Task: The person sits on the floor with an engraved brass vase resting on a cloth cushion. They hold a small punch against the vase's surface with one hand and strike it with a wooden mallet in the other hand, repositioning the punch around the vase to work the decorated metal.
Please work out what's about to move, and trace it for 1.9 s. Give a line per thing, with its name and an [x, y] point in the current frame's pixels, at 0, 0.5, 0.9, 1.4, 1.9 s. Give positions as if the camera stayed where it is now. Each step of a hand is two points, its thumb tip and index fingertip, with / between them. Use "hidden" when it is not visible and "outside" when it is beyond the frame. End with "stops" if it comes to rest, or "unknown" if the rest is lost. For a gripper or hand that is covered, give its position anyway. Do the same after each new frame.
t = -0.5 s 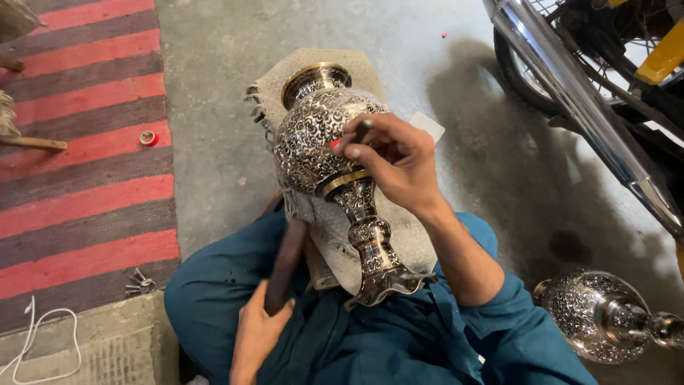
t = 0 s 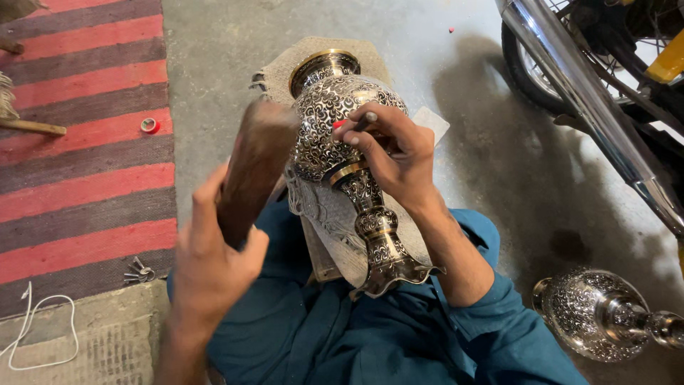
dark wooden mallet stick: [250, 182] [254, 139] [222, 142] [200, 136] [221, 137]
left hand: [254, 225]/[223, 170] [234, 153]/[263, 83] [225, 136]/[261, 76] [213, 133]/[237, 67] [218, 137]/[240, 73]

